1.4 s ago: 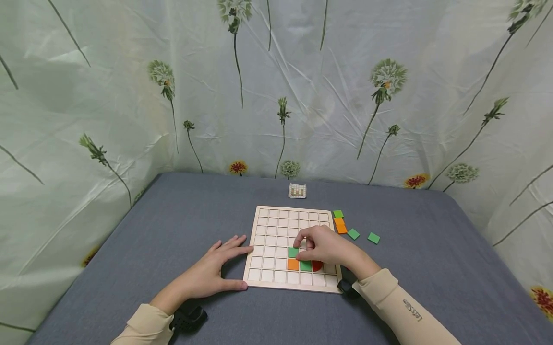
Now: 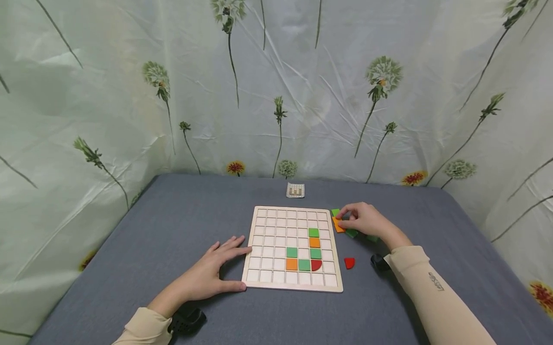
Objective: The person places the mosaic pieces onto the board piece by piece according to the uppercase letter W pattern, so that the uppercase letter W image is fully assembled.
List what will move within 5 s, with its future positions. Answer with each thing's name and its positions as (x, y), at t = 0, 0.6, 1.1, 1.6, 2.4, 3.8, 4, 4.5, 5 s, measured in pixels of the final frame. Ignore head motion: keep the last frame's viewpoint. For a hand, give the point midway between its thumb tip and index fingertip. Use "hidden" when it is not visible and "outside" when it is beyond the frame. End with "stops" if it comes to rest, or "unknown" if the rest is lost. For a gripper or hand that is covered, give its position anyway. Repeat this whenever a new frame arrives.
orange square tile: (337, 221) (337, 220) (342, 220) (347, 218) (349, 218) (350, 216) (347, 217) (340, 219) (322, 223)
right hand: (336, 223) (337, 221) (341, 221) (348, 220) (353, 221) (353, 221) (351, 221) (343, 223) (326, 227)

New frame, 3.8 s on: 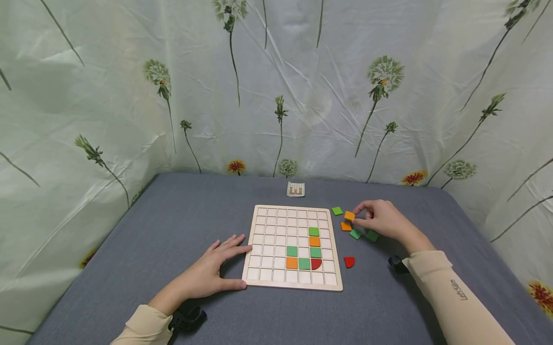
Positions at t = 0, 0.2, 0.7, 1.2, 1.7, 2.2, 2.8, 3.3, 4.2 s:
orange square tile: (350, 216) (347, 217) (341, 218) (322, 222) (306, 228) (295, 234) (293, 239) stops
right hand: (353, 221) (351, 221) (344, 222) (326, 226) (308, 232) (296, 238) stops

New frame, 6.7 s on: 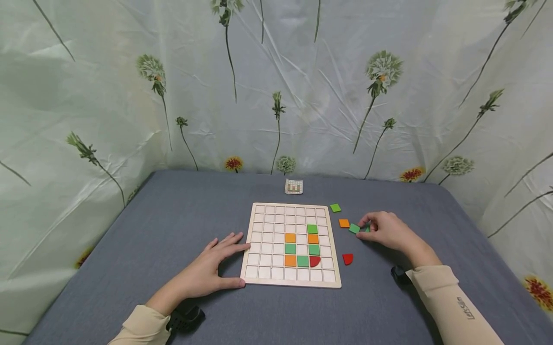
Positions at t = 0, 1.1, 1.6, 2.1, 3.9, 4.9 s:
green square tile: (354, 228) (331, 224) (312, 231) (298, 240) (277, 260) (277, 260)
right hand: (357, 235) (334, 229) (315, 236) (300, 245) (281, 264) (280, 264)

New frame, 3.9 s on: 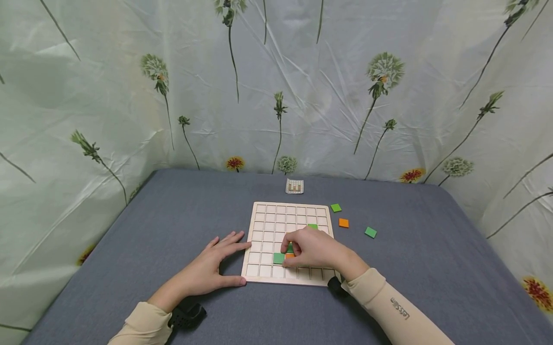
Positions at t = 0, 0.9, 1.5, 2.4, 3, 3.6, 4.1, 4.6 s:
right hand: (282, 263) (281, 262) (315, 240) (347, 261) (347, 261) (347, 257) (353, 260) (353, 261)

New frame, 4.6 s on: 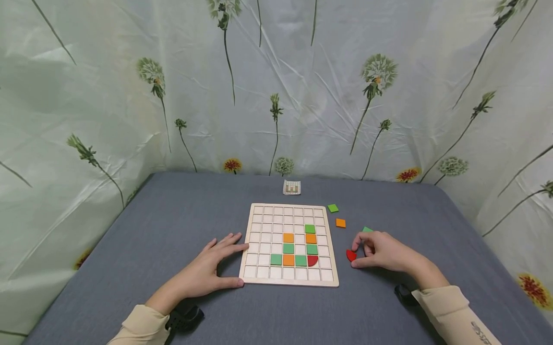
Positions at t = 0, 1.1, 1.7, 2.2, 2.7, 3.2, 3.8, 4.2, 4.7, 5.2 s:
red quarter-circle tile: (351, 255) (345, 249) (315, 243) (288, 250) (268, 257) stops
right hand: (350, 261) (345, 255) (316, 248) (289, 255) (269, 262) stops

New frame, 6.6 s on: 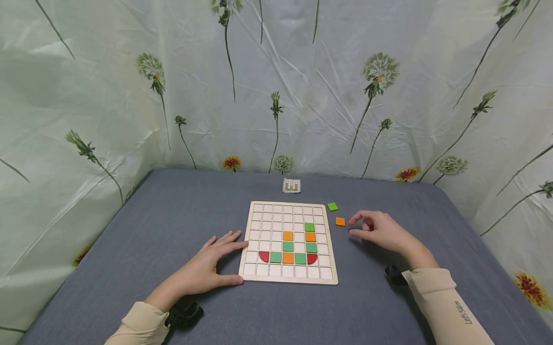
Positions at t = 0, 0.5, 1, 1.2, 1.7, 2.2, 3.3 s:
green square tile: (367, 230) (367, 230) (367, 230) (367, 230) (366, 230) (364, 229) (307, 224)
right hand: (348, 231) (366, 232) (368, 234) (368, 235) (368, 235) (364, 234) (308, 229)

